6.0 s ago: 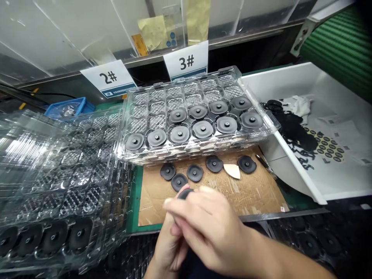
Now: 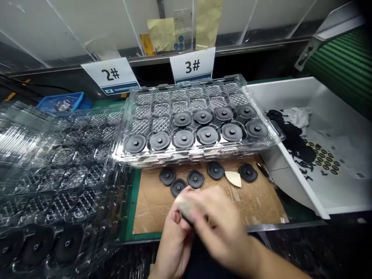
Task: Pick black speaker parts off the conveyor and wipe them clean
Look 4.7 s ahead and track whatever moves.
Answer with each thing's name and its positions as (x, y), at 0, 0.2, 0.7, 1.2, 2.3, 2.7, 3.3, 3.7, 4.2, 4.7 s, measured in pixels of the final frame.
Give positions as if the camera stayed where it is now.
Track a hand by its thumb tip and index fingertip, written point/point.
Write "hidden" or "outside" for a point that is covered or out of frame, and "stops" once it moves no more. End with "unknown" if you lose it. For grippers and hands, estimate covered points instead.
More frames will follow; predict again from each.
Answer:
black round speaker part: (187, 212) (181, 213) (198, 240) hidden (197, 224) (200, 227) (204, 225) (198, 227) (191, 215) (199, 220)
cream wedge sponge: (187, 208) (186, 220) (189, 219) (195, 190) (204, 238) (198, 200) (234, 208) (195, 225) (219, 203) (226, 208)
left hand: (181, 213)/(182, 189) (183, 219)/(179, 194) (189, 248)/(194, 204) unknown
right hand: (206, 209)/(195, 194) (188, 224)/(173, 216) (211, 239)/(193, 228) (207, 207)/(192, 201) (215, 232)/(198, 227) (216, 203)/(200, 202) (233, 215)/(222, 203) (222, 220)/(202, 213) (218, 206)/(210, 197) (225, 219)/(212, 201)

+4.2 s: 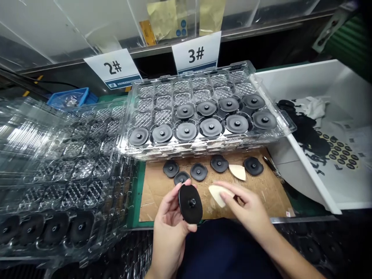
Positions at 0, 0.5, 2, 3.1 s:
black round speaker part: (191, 204) (198, 209) hidden (196, 266)
cream wedge sponge: (220, 195) (226, 198) (171, 247) (198, 260)
left hand: (199, 220)/(178, 185) (207, 229)/(184, 188) unknown
right hand: (219, 197)/(211, 188) (224, 208)/(212, 191) (185, 232)/(171, 229) (214, 272)/(202, 271)

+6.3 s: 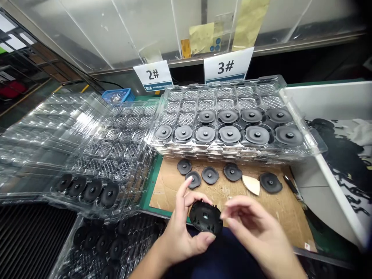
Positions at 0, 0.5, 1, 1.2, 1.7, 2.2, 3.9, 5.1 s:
black round speaker part: (206, 219) (201, 225) (201, 218) (205, 215) (221, 220) (217, 223) hidden hidden
left hand: (214, 236)/(190, 180) (209, 249)/(197, 184) (211, 244)/(195, 179) (215, 247)/(198, 178) (239, 260)/(222, 180) (230, 263)/(214, 183) unknown

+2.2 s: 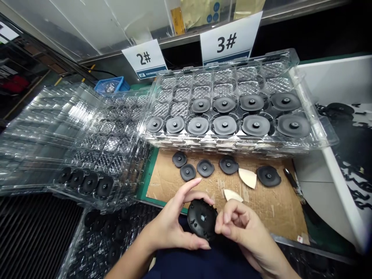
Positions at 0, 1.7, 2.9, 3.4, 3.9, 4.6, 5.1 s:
black round speaker part: (202, 219) hidden hidden hidden (114, 164) stops
black round speaker part: hidden hidden (338, 117) outside outside outside (203, 232)
right hand: (220, 230)/(228, 224) (257, 189)/(246, 179) (334, 118)/(339, 112) outside/(360, 137) outside outside (212, 251)/(213, 216)

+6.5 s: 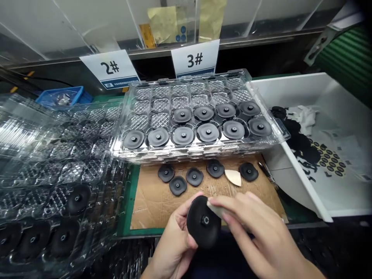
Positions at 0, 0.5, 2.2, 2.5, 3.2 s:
cream wedge sponge: (217, 208) hidden (190, 257) (185, 247) (206, 215)
black round speaker part: (204, 222) (212, 258) (186, 226) (191, 230) (189, 211)
left hand: (198, 235)/(201, 196) (211, 270)/(217, 214) (186, 234)/(182, 198) (189, 229)/(186, 197) (177, 225)/(175, 187)
right hand: (223, 226)/(206, 212) (216, 237)/(198, 227) (196, 251)/(177, 246) (205, 255)/(186, 242) (222, 213)/(211, 206)

